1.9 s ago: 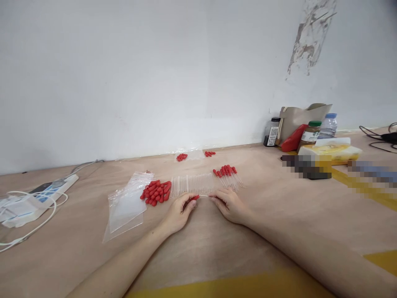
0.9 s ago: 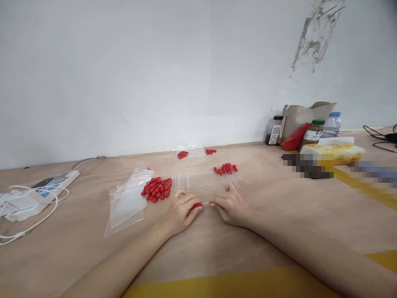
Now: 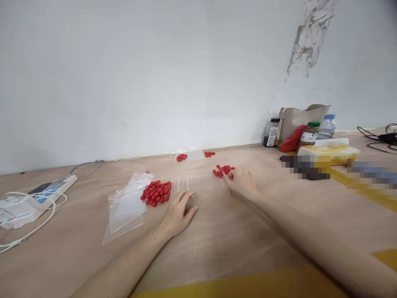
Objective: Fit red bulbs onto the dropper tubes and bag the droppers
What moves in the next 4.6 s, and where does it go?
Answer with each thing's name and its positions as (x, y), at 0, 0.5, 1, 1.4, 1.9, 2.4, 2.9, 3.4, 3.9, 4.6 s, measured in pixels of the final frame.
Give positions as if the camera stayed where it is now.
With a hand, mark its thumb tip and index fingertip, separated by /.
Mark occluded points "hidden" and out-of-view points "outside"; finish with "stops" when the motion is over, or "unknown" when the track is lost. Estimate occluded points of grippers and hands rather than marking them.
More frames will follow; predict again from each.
red rubber bulb: hidden hidden hidden hidden (148, 183) (163, 175) (197, 209) (195, 202) (195, 202) (200, 211)
clear dropper tube: hidden hidden hidden hidden (223, 184) (221, 187) (215, 193) (208, 199) (206, 203) (209, 208)
left hand: (195, 206)/(197, 193) (195, 207)/(198, 202) (196, 206)/(197, 205) (190, 202)/(189, 200) (152, 180)/(148, 184) (170, 184)/(170, 183) (200, 209)/(201, 208) (197, 204)/(198, 204) (199, 203)/(201, 205) (204, 210)/(205, 214)
right hand: (226, 176)/(229, 184) (223, 175)/(228, 182) (215, 180)/(217, 182) (215, 178)/(215, 180) (228, 187)/(224, 183) (227, 190)/(222, 191) (223, 196)/(216, 194) (217, 202)/(209, 199) (214, 206)/(208, 206) (213, 208)/(208, 209)

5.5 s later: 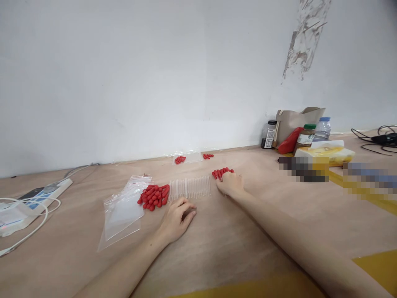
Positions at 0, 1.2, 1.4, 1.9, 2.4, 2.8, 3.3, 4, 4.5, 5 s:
red rubber bulb: hidden hidden (164, 198) (180, 203) (198, 214) (198, 207) (202, 216) (200, 219) (208, 190) (211, 175)
clear dropper tube: hidden hidden (218, 179) (225, 189) (214, 204) (210, 206) (211, 212) (210, 216) (217, 196) (215, 182)
left hand: (194, 211)/(197, 210) (179, 202)/(176, 203) (168, 200)/(165, 199) (178, 205)/(176, 206) (199, 214)/(202, 214) (201, 210)/(201, 210) (203, 214)/(205, 217) (203, 218)/(205, 220) (197, 213)/(197, 199) (194, 216)/(195, 211)
right hand: (220, 179)/(222, 183) (212, 180)/(214, 183) (221, 183)/(223, 185) (229, 192)/(223, 188) (222, 205)/(220, 207) (220, 208)/(218, 210) (218, 209)/(214, 213) (214, 213)/(216, 219) (222, 198)/(223, 203) (213, 178)/(216, 183)

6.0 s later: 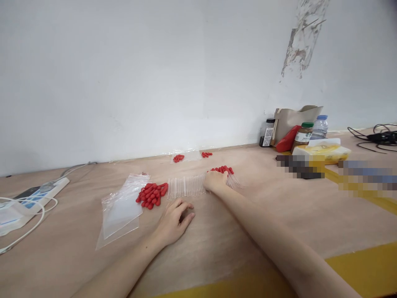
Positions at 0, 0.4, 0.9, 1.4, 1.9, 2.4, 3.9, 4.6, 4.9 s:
red rubber bulb: hidden hidden (164, 179) (166, 167) (197, 202) (198, 200) (200, 194) (209, 172) (210, 173)
clear dropper tube: hidden (213, 179) (219, 189) (217, 191) (213, 197) (207, 200) (211, 201) (213, 180) hidden
left hand: (193, 213)/(195, 210) (174, 194)/(173, 196) (163, 184)/(166, 184) (169, 172)/(170, 171) (199, 206)/(195, 205) (199, 204)/(202, 202) (194, 206)/(195, 197) (194, 210)/(196, 208) (195, 209)/(195, 211)
right hand: (208, 182)/(209, 182) (215, 181)/(218, 181) (224, 192)/(220, 190) (224, 193)/(220, 193) (221, 198)/(218, 199) (216, 202)/(215, 204) (214, 199)/(216, 204) (212, 177)/(216, 181) (210, 178)/(214, 182)

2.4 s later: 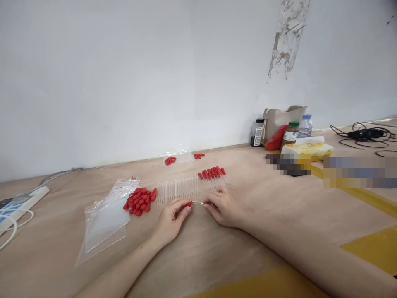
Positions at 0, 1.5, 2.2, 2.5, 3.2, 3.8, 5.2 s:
red rubber bulb: (187, 204) (190, 199) (201, 174) stops
clear dropper tube: (198, 203) (203, 204) (205, 182) hidden hidden hidden hidden
red rubber bulb: hidden hidden hidden hidden hidden (153, 194) (188, 210)
clear dropper tube: hidden hidden hidden hidden hidden (212, 190) (199, 209)
left hand: (190, 208)/(194, 205) (185, 211)/(186, 200) (186, 214)/(187, 212) (186, 214)/(187, 215) (171, 202)/(170, 205) (154, 194)/(151, 198) (191, 212)/(195, 213)
right hand: (208, 205)/(206, 207) (206, 202)/(208, 207) (204, 179)/(209, 183) (202, 180)/(206, 184) (201, 181)/(204, 185) (216, 193)/(211, 190) (206, 209)/(200, 210)

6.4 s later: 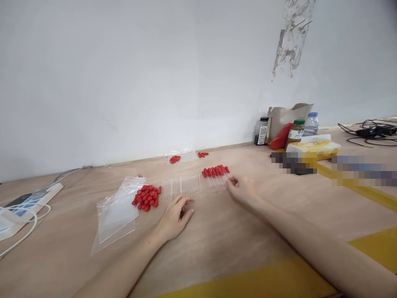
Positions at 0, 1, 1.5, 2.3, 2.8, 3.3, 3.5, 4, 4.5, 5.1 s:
red rubber bulb: hidden hidden hidden hidden hidden (159, 184) (167, 173) (189, 201) (191, 200) (194, 212)
clear dropper tube: hidden hidden hidden hidden (216, 184) (222, 190) (220, 192) (203, 192) (201, 200) (203, 208)
left hand: (192, 209)/(194, 201) (193, 209)/(196, 208) (192, 209)/(195, 209) (193, 209)/(195, 208) (159, 183)/(156, 187) (160, 180)/(157, 183) (167, 176)/(168, 178) (192, 204)/(195, 202) (194, 204)/(196, 206) (199, 212)/(201, 214)
right hand: (229, 181)/(227, 183) (233, 173)/(233, 176) (234, 172)/(234, 175) (202, 179)/(201, 179) (218, 183)/(220, 185) (226, 191)/(227, 193) (225, 193)/(223, 194) (210, 194)/(207, 195) (209, 202)/(207, 203) (209, 206)/(207, 209)

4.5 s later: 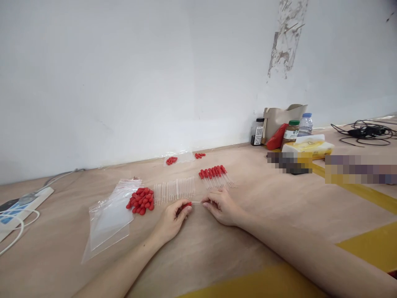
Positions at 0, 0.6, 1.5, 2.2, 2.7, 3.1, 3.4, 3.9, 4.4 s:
red rubber bulb: (187, 204) (190, 215) (203, 184) (198, 175) stops
clear dropper tube: (197, 203) (200, 211) (213, 192) (201, 183) (198, 183) (198, 183) stops
red rubber bulb: hidden hidden hidden hidden hidden hidden hidden (143, 197) (177, 199)
left hand: (191, 207)/(192, 209) (195, 215)/(197, 217) (188, 212)/(187, 211) (188, 215)/(190, 216) (188, 215)/(190, 215) (187, 215)/(190, 215) (188, 215)/(190, 215) (151, 193)/(145, 198) (175, 203)/(173, 203)
right hand: (206, 204)/(203, 206) (206, 208)/(204, 212) (216, 195)/(218, 200) (199, 179)/(204, 186) (197, 182)/(199, 184) (195, 182)/(196, 183) (194, 179)/(196, 181) (218, 193)/(214, 188) (217, 194)/(212, 192)

